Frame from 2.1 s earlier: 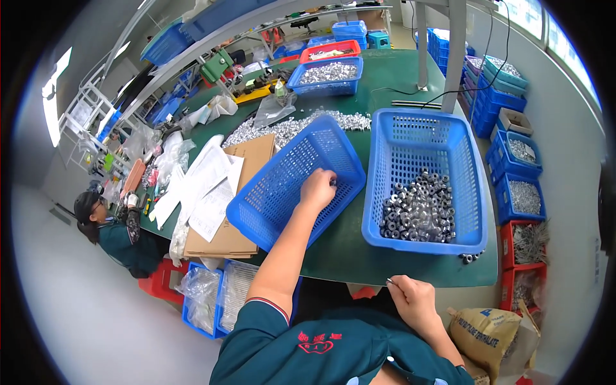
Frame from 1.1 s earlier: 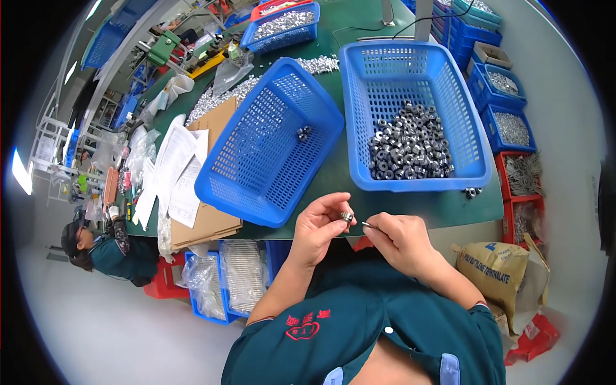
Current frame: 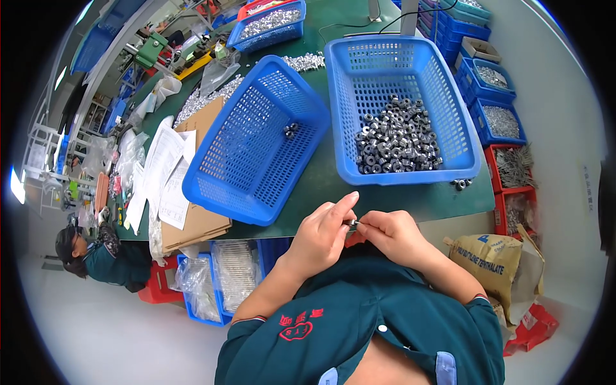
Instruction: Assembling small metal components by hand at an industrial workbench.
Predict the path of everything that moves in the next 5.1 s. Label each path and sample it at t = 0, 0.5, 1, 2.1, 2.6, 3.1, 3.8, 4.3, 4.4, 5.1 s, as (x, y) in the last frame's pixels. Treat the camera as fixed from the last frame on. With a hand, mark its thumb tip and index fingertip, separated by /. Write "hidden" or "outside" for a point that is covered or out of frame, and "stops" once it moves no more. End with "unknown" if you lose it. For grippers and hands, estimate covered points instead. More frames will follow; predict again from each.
thin metal pin tool: (359, 223) (400, 204) (392, 223) (370, 233) (361, 228) (348, 223) (357, 224) (389, 199) (403, 200) (383, 220)
small shiny metal nut: hidden hidden hidden (291, 169) (322, 205) (341, 219) (350, 225) hidden hidden hidden
left hand: (342, 225)/(355, 193) (384, 169)/(396, 163) (335, 114)/(336, 109) (284, 171)/(289, 159) (323, 213)/(321, 186) (338, 228)/(334, 198) (341, 225)/(349, 195) (368, 193)/(389, 170) (382, 166)/(389, 162) (293, 146)/(293, 140)
right hand: (360, 231)/(365, 233) (402, 209)/(404, 207) (394, 227)/(397, 226) (372, 236)/(377, 235) (362, 234)/(367, 232) (352, 227)/(363, 230) (361, 225)/(357, 236) (395, 205)/(396, 198) (404, 205)/(407, 200) (386, 222)/(389, 221)

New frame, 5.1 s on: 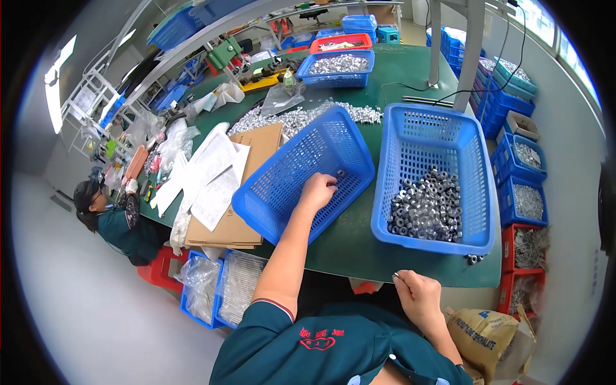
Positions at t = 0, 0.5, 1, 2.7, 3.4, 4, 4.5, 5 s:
thin metal pin tool: (397, 275) (390, 280) (374, 264) (401, 269) (396, 276) (377, 269) (354, 264) (354, 266)
small shiny metal nut: (332, 185) (331, 197) (353, 251) hidden hidden hidden hidden hidden
small shiny metal nut: (341, 173) (341, 173) (341, 173) (341, 173) (339, 171) (336, 232) (349, 260) (350, 260)
left hand: (334, 188)/(334, 183) (334, 199)/(333, 194) (346, 250)/(351, 241) (410, 215)/(415, 213) (338, 174)/(339, 170) (331, 233)/(333, 224) (340, 262)/(342, 253) (343, 261)/(345, 248)
right hand: (398, 278)/(401, 278) (392, 282)/(395, 282) (376, 269)/(381, 271) (404, 272)/(408, 271) (396, 280)/(400, 280) (376, 275)/(382, 274) (355, 271)/(363, 275) (358, 267)/(353, 279)

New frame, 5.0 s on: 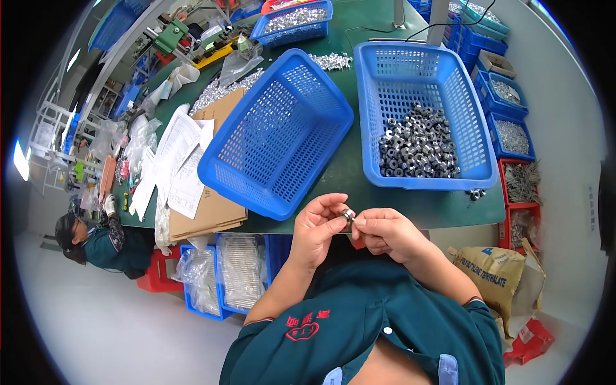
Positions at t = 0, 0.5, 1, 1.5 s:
thin metal pin tool: (355, 220) (358, 223) (386, 204) (397, 227)
small shiny metal nut: (348, 215) (352, 218) (383, 197) hidden
left hand: (342, 217)/(341, 203) (341, 220)/(345, 209) (373, 200)/(376, 188) (399, 138)/(409, 127)
right hand: (360, 221)/(357, 236) (360, 227)/(361, 233) (392, 213)/(394, 209) (397, 234)/(400, 232)

